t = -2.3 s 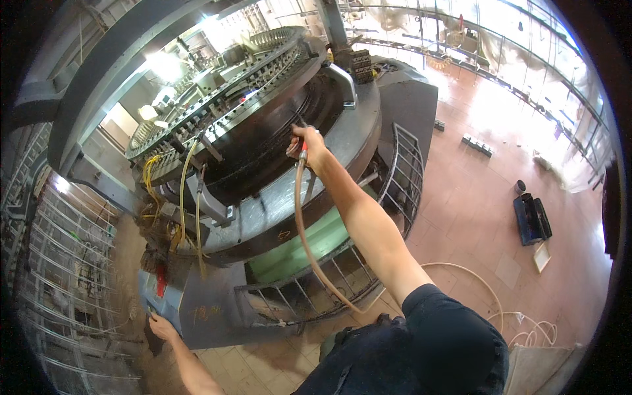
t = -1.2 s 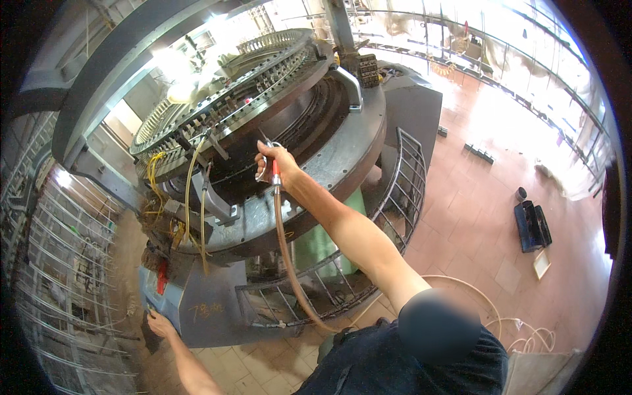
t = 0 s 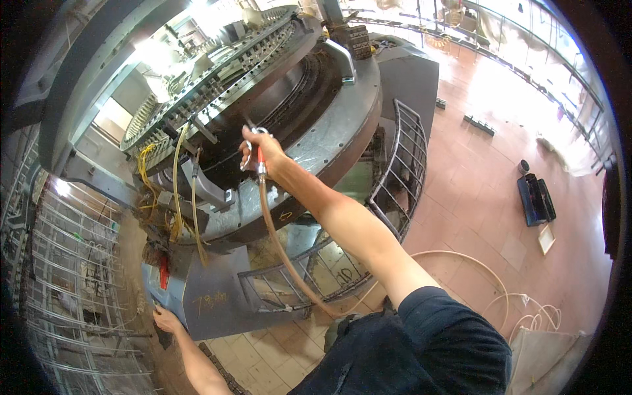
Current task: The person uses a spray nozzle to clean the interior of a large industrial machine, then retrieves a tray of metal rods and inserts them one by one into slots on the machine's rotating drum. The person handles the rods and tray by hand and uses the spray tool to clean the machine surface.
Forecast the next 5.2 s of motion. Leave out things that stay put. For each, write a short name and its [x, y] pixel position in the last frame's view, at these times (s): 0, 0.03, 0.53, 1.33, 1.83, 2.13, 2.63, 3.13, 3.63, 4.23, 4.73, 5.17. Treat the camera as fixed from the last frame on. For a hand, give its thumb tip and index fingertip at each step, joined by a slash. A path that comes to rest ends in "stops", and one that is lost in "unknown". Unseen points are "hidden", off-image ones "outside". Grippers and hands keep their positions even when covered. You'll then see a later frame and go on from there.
metal spray gun with red grip and hose: [259, 150] [262, 145] [270, 142] [270, 131] [281, 133] [283, 127] [283, 111] [294, 112] [285, 122] [269, 127] [273, 133] [272, 133]
right hand: [243, 127]/[246, 143] [249, 123]/[250, 138] [259, 122]/[257, 135] [261, 122]/[263, 125] [268, 129]/[270, 133] [273, 124]/[274, 130] [291, 121]/[296, 118] [297, 118]/[303, 116] [269, 120]/[272, 125] [255, 125]/[260, 130] [259, 116]/[263, 126] [261, 114]/[263, 126]

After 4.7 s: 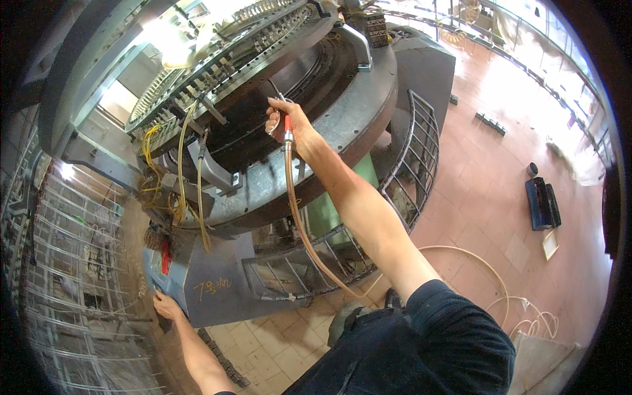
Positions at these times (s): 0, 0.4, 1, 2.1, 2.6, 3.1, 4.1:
right hand: [271, 99]/[274, 109] [273, 97]/[275, 108] [273, 97]/[275, 108] [273, 100]/[276, 111] [284, 92]/[276, 109] [294, 92]/[276, 110] [296, 94]/[276, 112]

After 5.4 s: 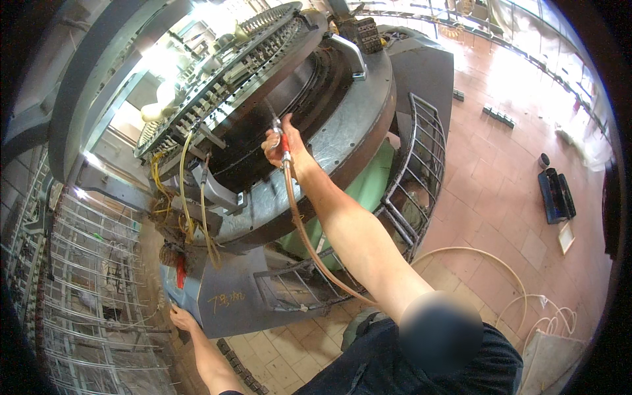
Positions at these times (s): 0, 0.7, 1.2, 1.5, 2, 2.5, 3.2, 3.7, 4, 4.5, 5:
metal spray gun with red grip and hose: [281, 136] [282, 136] [274, 145] [275, 149] [323, 142] [453, 285] [434, 247] [299, 154] [325, 143] [381, 293] [420, 267]
left hand: [171, 304]/[171, 307] [171, 304]/[171, 308] [172, 304]/[173, 308] [172, 304]/[171, 305] [174, 305]/[167, 304] [171, 303]/[169, 305] [173, 307]/[173, 313] [176, 303]/[172, 306] [175, 304]/[170, 307] [297, 263]/[290, 256] [432, 300]/[402, 265]
right hand: [293, 111]/[276, 131] [296, 111]/[273, 129] [294, 121]/[270, 137] [286, 117]/[272, 134] [295, 131]/[318, 133] [437, 293]/[452, 289] [419, 243]/[428, 253] [290, 141]/[319, 153] [305, 173]/[331, 184] [362, 308]/[373, 310] [417, 271]/[416, 260]

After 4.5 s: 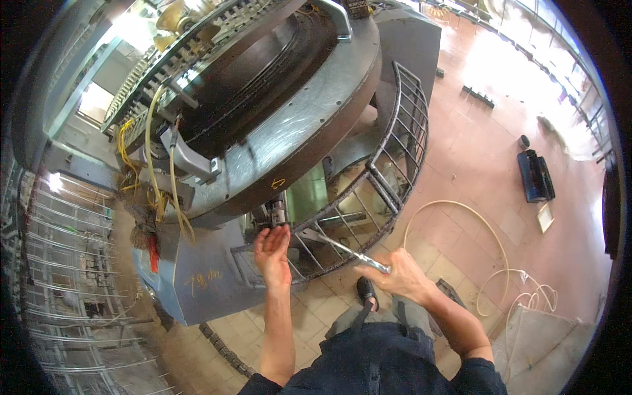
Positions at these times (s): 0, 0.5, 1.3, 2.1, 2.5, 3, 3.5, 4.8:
metal spray gun with red grip and hose: [373, 264] [408, 236] [417, 277] [357, 242] [345, 251] hidden hidden hidden
left hand: [278, 235]/[270, 227] [422, 270]/[390, 234] [423, 286]/[415, 259] [363, 236]/[342, 228] [360, 243]/[339, 246] [491, 201]/[484, 198] [551, 187]/[547, 187] unknown
right hand: [355, 281]/[365, 282] [407, 239]/[405, 228] [444, 209]/[442, 213] [497, 248]/[494, 250] [511, 262]/[508, 266] [547, 264]/[543, 266] [539, 304]/[538, 303] unknown

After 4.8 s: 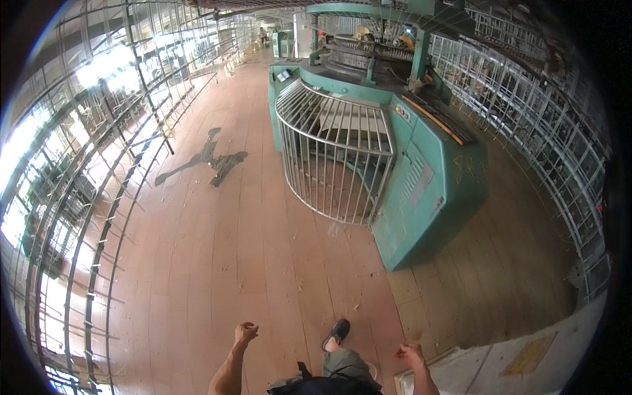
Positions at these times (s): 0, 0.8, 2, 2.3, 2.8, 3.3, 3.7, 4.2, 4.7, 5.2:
wooden tray of metal rods: [436, 118] [440, 137] [435, 172] [431, 183] [401, 251] outside outside hidden hidden hidden
left hand: [258, 326]/[255, 326] [387, 127]/[389, 127] [400, 104]/[402, 110] [406, 112]/[409, 115] [411, 154]/[415, 156] [426, 336]/[440, 338] outside unknown
right hand: [402, 343]/[400, 346] [475, 148]/[469, 158] [462, 176]/[451, 181] [456, 198]/[445, 202] [384, 329]/[385, 318] outside outside unknown

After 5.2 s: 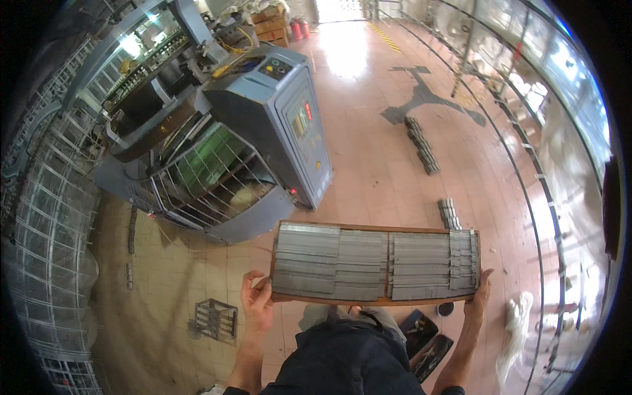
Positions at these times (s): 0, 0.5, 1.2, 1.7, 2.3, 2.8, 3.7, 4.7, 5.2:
wooden tray of metal rods: [376, 265] [375, 106] [337, 39] [297, 26] [253, 22] [226, 35] [217, 33] stops
left hand: [267, 286]/[260, 274] [303, 106]/[297, 101] [305, 45]/[300, 44] [279, 31]/[275, 32] [251, 23]/[248, 24] [233, 29]/[231, 31] [227, 28]/[226, 29] [231, 32]/[230, 34] [232, 32]/[232, 34]
right hand: [492, 270]/[473, 267] [474, 113]/[462, 123] [389, 25]/[384, 33] [333, 7]/[330, 14] [265, 6]/[264, 11] [229, 17]/[226, 20] [210, 28]/[215, 28] [214, 32]/[213, 33] [213, 33]/[213, 34]

